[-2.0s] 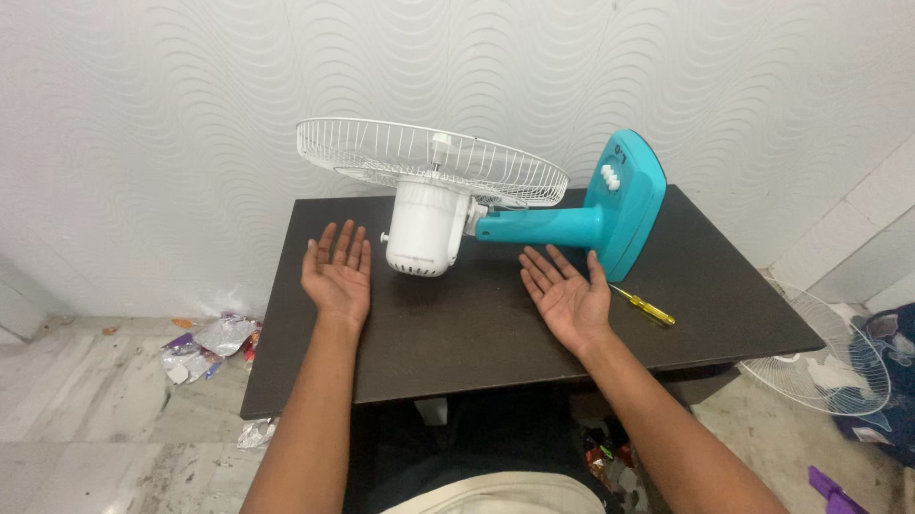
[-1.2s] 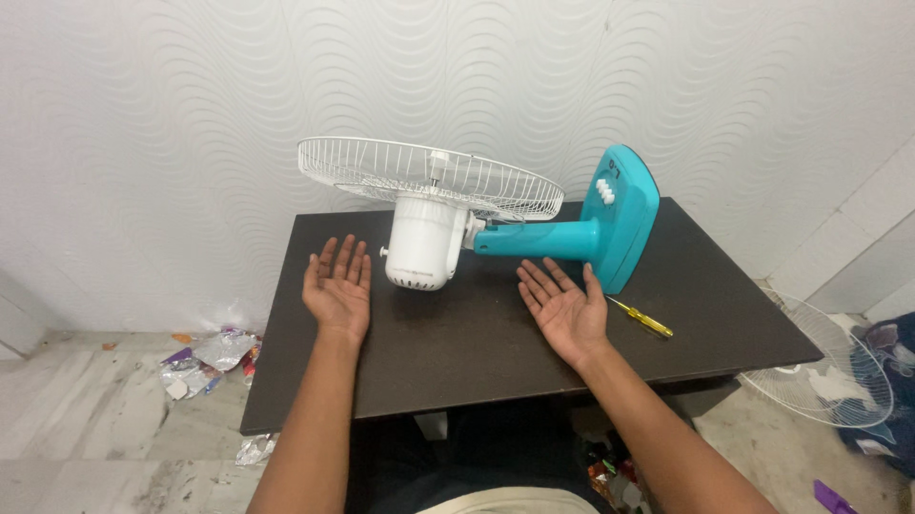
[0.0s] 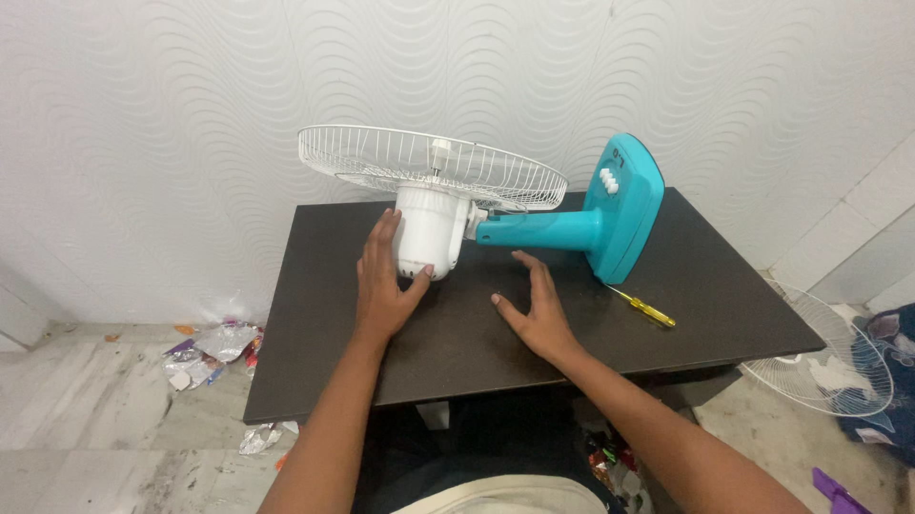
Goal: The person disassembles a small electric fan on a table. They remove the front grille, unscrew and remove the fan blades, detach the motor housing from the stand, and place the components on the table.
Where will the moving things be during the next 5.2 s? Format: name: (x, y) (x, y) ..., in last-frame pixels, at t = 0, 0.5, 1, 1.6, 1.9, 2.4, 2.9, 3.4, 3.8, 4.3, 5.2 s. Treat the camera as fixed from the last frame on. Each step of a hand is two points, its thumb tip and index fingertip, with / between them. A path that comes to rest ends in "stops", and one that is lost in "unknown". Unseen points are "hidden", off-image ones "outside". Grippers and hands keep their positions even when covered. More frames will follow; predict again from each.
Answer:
teal and white table fan: (446, 217) (446, 217) (446, 217) (446, 217) (446, 217) (447, 214) (448, 217) (449, 218) (446, 222) (454, 232) (439, 250)
left hand: (431, 271)/(395, 214) (445, 283)/(408, 214) (447, 299)/(456, 241) (447, 278)/(442, 223) (440, 262)/(437, 212) (441, 269)/(446, 231) (429, 226)/(426, 188) (427, 192)/(406, 136) (433, 231)/(417, 205) (437, 281)/(430, 284) (449, 216)/(439, 189)
right hand: (496, 300)/(517, 254) (476, 315)/(513, 257) (472, 318)/(504, 262) (486, 295)/(514, 239) (499, 278)/(522, 223) (539, 249)/(538, 212) (554, 245)/(552, 217) (568, 238)/(557, 213) (568, 234)/(556, 215) (576, 234)/(560, 206) (481, 224)/(478, 190)

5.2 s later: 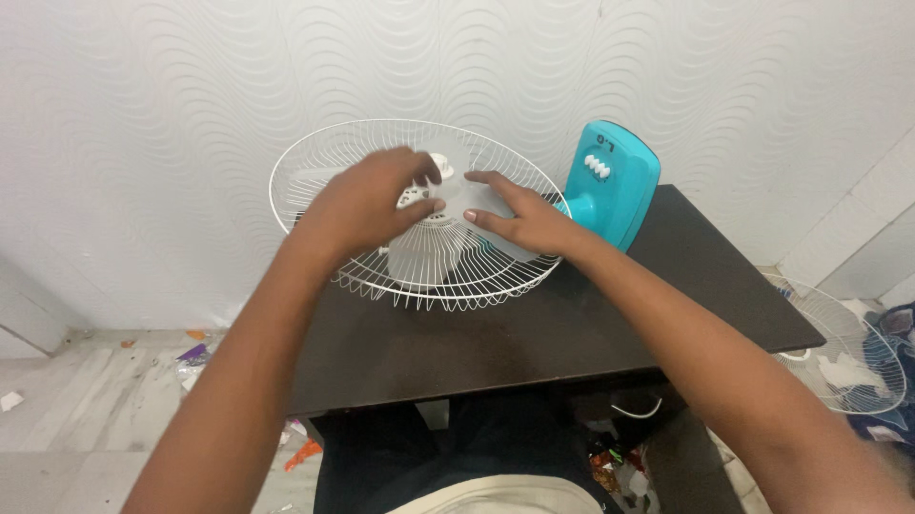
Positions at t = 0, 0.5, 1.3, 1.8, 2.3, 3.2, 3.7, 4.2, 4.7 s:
translucent three-blade propeller: (446, 180) (423, 167) (422, 188) (419, 191) (419, 194) (418, 194) (421, 190) (413, 194) (411, 190)
white round blade cap: (442, 166) (413, 153) (401, 169) (393, 169) (383, 170) (395, 168) (396, 162) (386, 163) (388, 163)
left hand: (437, 209)/(428, 183) (426, 184)/(417, 142) (425, 208)/(419, 161) (427, 213)/(428, 164) (427, 213)/(426, 147) (417, 183)/(424, 168) (411, 183)/(426, 165) (421, 234)/(427, 130) (421, 229)/(429, 119)
right hand: (471, 217)/(470, 184) (435, 166)/(433, 143) (415, 177)/(433, 168) (412, 180)/(433, 170) (414, 179)/(411, 166) (421, 193)/(426, 157) (419, 184)/(425, 162) (401, 190)/(427, 169) (410, 180)/(416, 167)

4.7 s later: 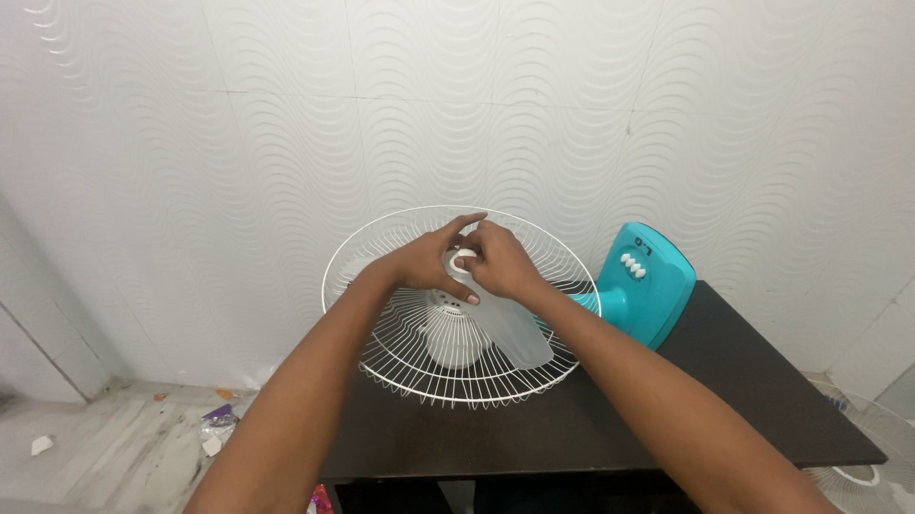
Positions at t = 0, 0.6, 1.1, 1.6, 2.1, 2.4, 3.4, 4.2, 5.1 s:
left hand: (469, 308)/(481, 213) (467, 307)/(479, 215) (470, 306)/(477, 214) (460, 256)/(454, 235) (459, 258)/(447, 256) (457, 255)/(447, 255) (462, 263)/(457, 252) (453, 264)/(452, 256) (430, 259)/(444, 227)
right hand: (460, 263)/(465, 251) (462, 267)/(454, 254) (453, 262)/(466, 251) (458, 265)/(459, 246) (457, 263)/(460, 253) (457, 263)/(458, 255) (454, 292)/(469, 259) stops

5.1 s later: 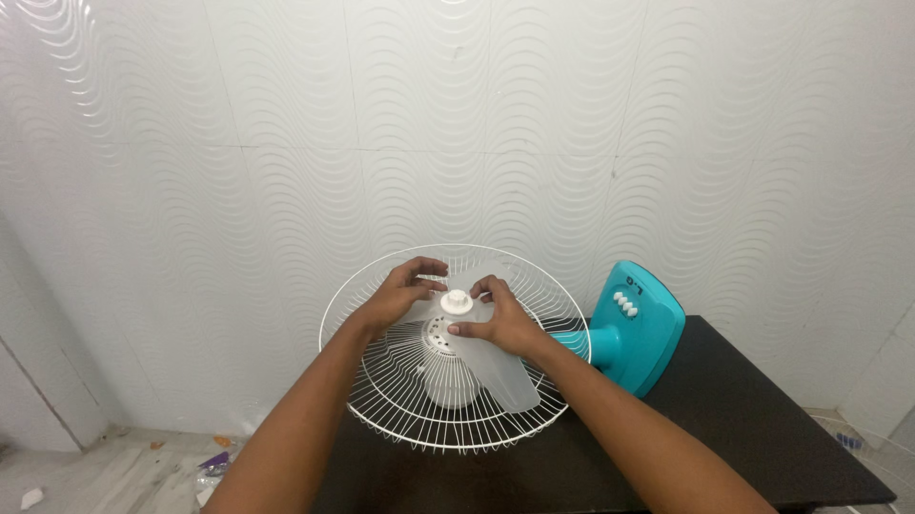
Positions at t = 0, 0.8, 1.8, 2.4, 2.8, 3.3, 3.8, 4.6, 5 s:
left hand: (431, 296)/(445, 265) (446, 300)/(445, 262) (447, 297)/(443, 258) (448, 299)/(443, 260) (438, 293)/(445, 259) (442, 291)/(446, 261) stops

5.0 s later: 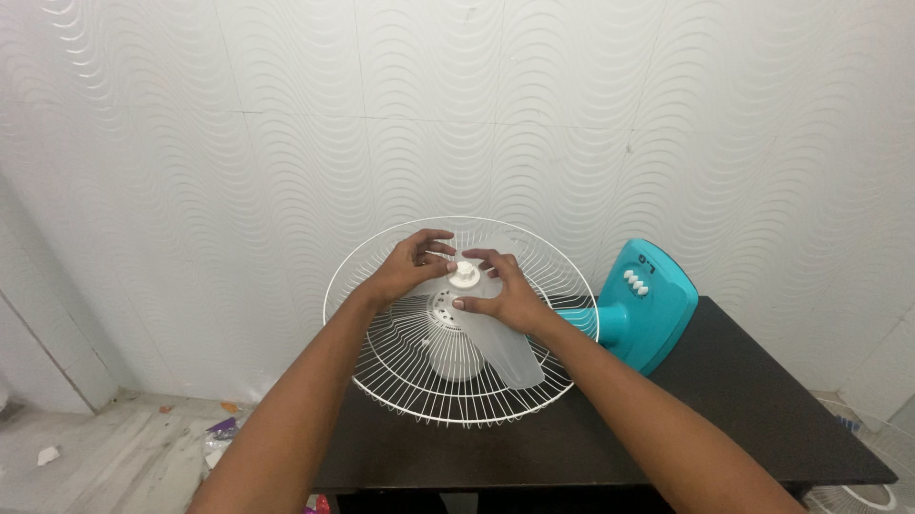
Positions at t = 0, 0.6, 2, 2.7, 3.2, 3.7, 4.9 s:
translucent three-blade propeller: (466, 287) (468, 286) (463, 278) (463, 282) (471, 251) (473, 259) (804, 371)
white round blade cap: (463, 273) (465, 272) (447, 251) (439, 241) (436, 232) (471, 245) (805, 365)
left hand: (452, 270)/(448, 237) (455, 275)/(453, 242) (444, 255)/(445, 246) (444, 249)/(430, 230) (441, 242)/(426, 220) (474, 259)/(465, 230) (460, 321)/(467, 296)
right hand: (458, 310)/(470, 260) (458, 308)/(473, 267) (455, 308)/(480, 255) (474, 286)/(493, 269) (490, 263)/(502, 233) (492, 264)/(478, 263) (815, 356)/(813, 366)

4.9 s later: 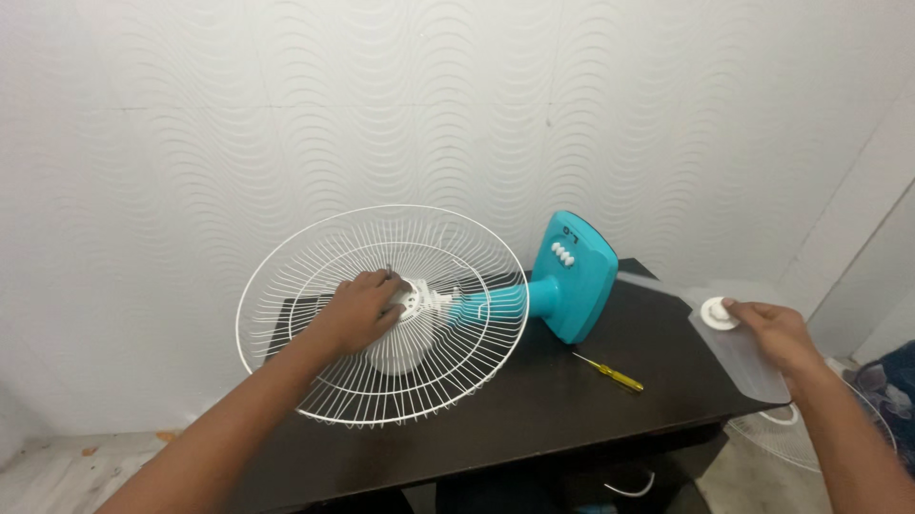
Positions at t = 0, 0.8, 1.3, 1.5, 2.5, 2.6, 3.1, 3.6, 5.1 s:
translucent three-blade propeller: (719, 318) (686, 336) (672, 326) (674, 326) (674, 334) stops
white round blade cap: (719, 313) (687, 331) (672, 322) stops
left hand: (400, 313)/(405, 286) (401, 307)/(406, 284) (401, 309)/(404, 287) (403, 309)/(407, 286) (390, 304)/(391, 278) (392, 305)/(390, 280) (396, 309)/(388, 286) (396, 311)/(387, 286) (389, 305)/(403, 272)
right hand: (727, 304)/(727, 313) (692, 321)/(707, 322) (674, 326)/(683, 314) (675, 322)/(681, 307) (406, 297)/(406, 274) (408, 298)/(408, 276) (406, 300)/(408, 282) (411, 294)/(405, 283) (406, 310)/(415, 285)

